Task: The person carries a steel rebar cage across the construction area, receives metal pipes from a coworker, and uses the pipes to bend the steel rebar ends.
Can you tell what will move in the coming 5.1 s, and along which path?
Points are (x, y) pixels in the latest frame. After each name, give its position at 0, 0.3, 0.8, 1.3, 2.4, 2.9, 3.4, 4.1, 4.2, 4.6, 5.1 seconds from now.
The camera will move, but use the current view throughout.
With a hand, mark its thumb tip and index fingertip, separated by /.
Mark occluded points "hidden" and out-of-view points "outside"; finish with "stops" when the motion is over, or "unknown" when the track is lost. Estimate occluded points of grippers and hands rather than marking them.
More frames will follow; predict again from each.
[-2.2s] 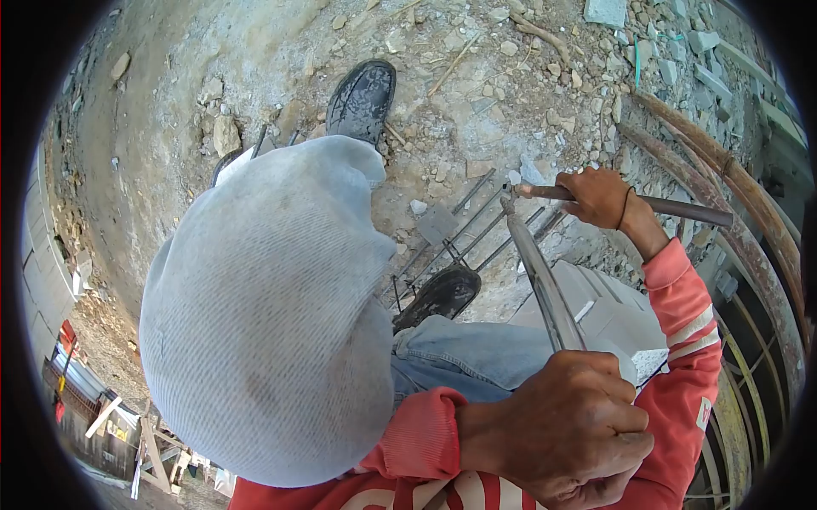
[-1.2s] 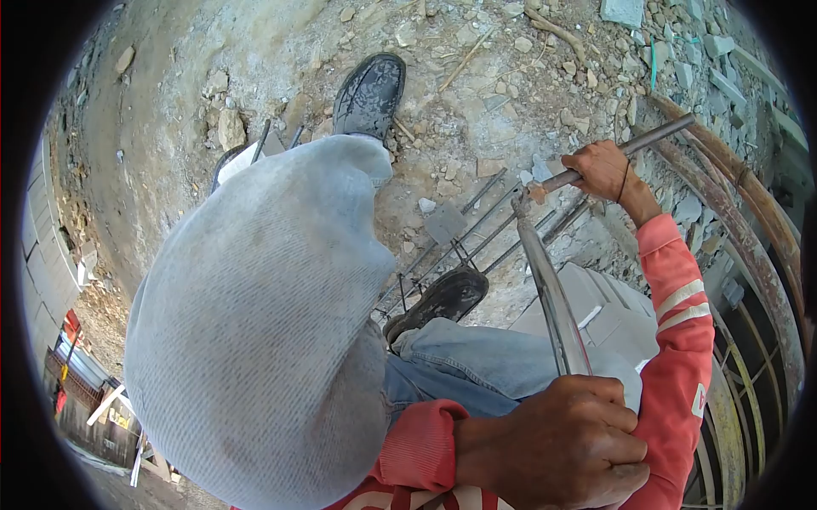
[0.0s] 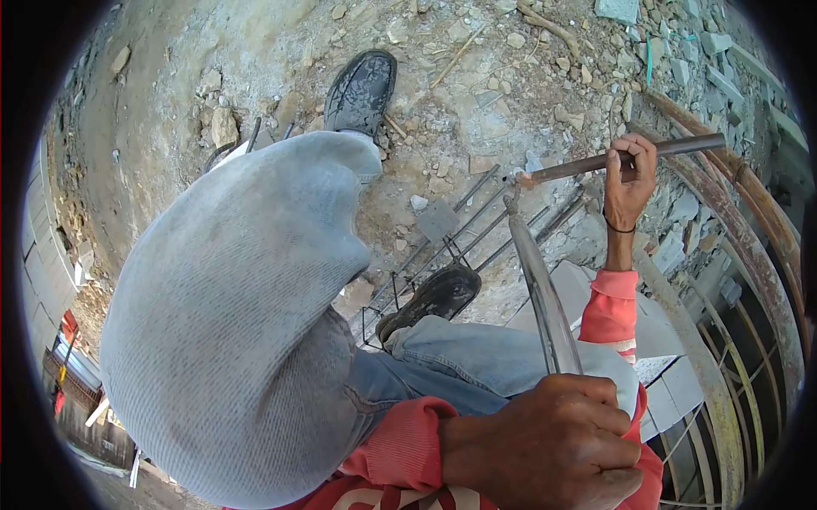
rusty brown metal pipe: (615, 158) (627, 171) (628, 176) (627, 148) (643, 119) (636, 122) (641, 164) (632, 174) (627, 164) (613, 136) (614, 139)
shiny silver metal pipe: (551, 316) (550, 315) (549, 317) (548, 314) (574, 336) (580, 328) (556, 315) (548, 307) stops
left hand: (614, 480)/(569, 480) (619, 470)/(607, 459) (608, 480)/(581, 473) (609, 476)/(564, 481) (596, 502)/(585, 478) (612, 491)/(568, 491) (615, 468)/(579, 479) (617, 482)/(592, 480) (611, 485)/(583, 482) (617, 480)/(600, 466) (613, 496)/(579, 482)
right hand: (608, 153)/(612, 144) (633, 157)/(627, 151) (638, 162)/(629, 155) (635, 140)/(632, 138) (688, 98)/(709, 115) (706, 124)/(711, 136) (719, 158)/(691, 155) (714, 158)/(689, 157) (707, 141)/(683, 142) (672, 90)/(657, 97) (669, 94)/(662, 104)

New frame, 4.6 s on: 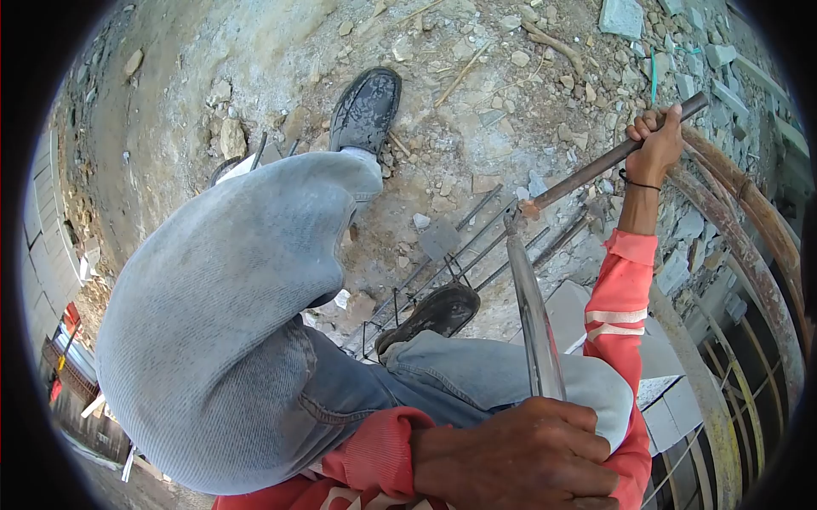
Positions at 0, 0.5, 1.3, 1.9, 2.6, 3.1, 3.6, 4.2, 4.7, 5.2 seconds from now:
rusty brown metal pipe: (615, 156) (616, 159) (614, 154) (609, 144) (585, 129) (607, 140) (607, 128) (611, 136) (616, 142) (604, 125)
shiny silver metal pipe: (539, 337) (534, 333) (541, 350) (553, 361) (554, 365) (545, 386) (545, 371) (546, 369) (552, 350) (545, 363)
left hand: (598, 506)/(582, 491) outside/(558, 506) outside/(568, 500) outside/(564, 506) outside outside outside outside (583, 502)/(566, 497) outside/(566, 509)
right hand: (674, 107)/(659, 114) (672, 111)/(664, 121) (665, 91)/(683, 106) (662, 76)/(698, 90) (628, 47)/(661, 59) (659, 67)/(690, 83) (655, 47)/(683, 61) (670, 55)/(695, 69) (679, 62)/(706, 75) (652, 39)/(682, 50)

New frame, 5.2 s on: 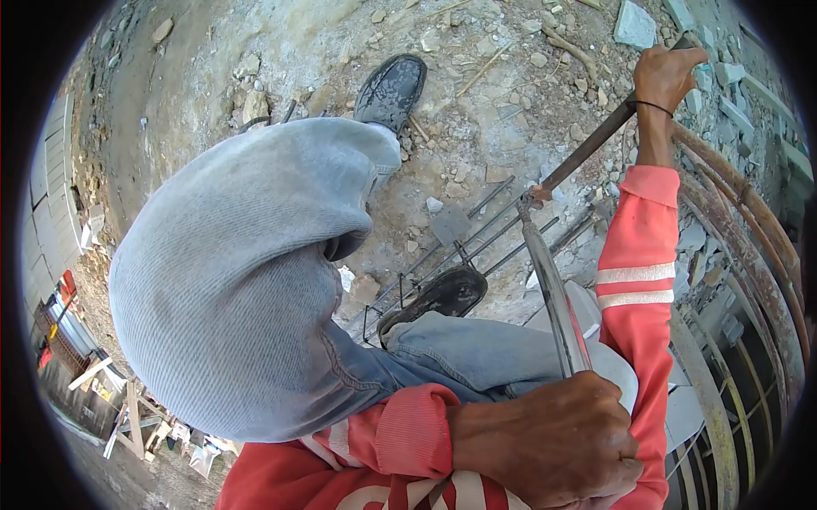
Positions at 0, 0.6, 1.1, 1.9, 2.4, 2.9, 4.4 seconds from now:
rusty brown metal pipe: (614, 121) (597, 111) (581, 103) (582, 109) (578, 104) (575, 103) (680, 265)
shiny silver metal pipe: (563, 317) (564, 312) (564, 311) (550, 326) (532, 330) (539, 326) (643, 449)
left hand: (601, 494)/(587, 478) (606, 475)/(596, 456) (607, 497)/(588, 486) (576, 507)/(561, 487) outside/(528, 506) (564, 490)/(531, 484) (689, 428)/(621, 442)
right hand: (660, 44)/(687, 55) (623, 30)/(650, 23) (595, 25)/(605, 13) (600, 19)/(612, 10) (591, 16)/(602, 9) (585, 18)/(593, 11) (744, 261)/(747, 267)

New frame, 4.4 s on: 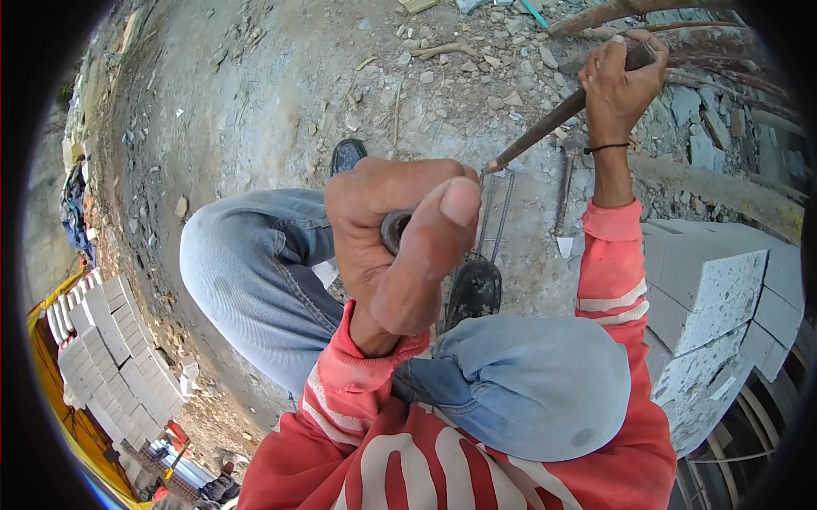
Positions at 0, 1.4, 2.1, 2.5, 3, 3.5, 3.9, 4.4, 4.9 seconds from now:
rusty brown metal pipe: (569, 107) (508, 91) (516, 80) (518, 89) (506, 90) (490, 88) (491, 89) (481, 93) (493, 75)
shiny silver metal pipe: (402, 232) (442, 197) (435, 156) (452, 161) (439, 184) (434, 184) (435, 194) (418, 195) (431, 192)
left hand: (451, 172)/(425, 254) (454, 281)/(416, 305) (440, 215)/(417, 271) (459, 250)/(441, 277) (479, 278)/(490, 279) (468, 288)/(481, 269) (456, 311)/(427, 322) (434, 294)/(413, 317) (448, 292)/(432, 317)
right hand: (611, 35)/(627, 36) (518, 1)/outside (528, 5)/outside (530, 9)/(537, 2) (504, 4)/(509, 1) (469, 6)/(474, 4) (468, 4)/outside (457, 9)/(463, 1) outside

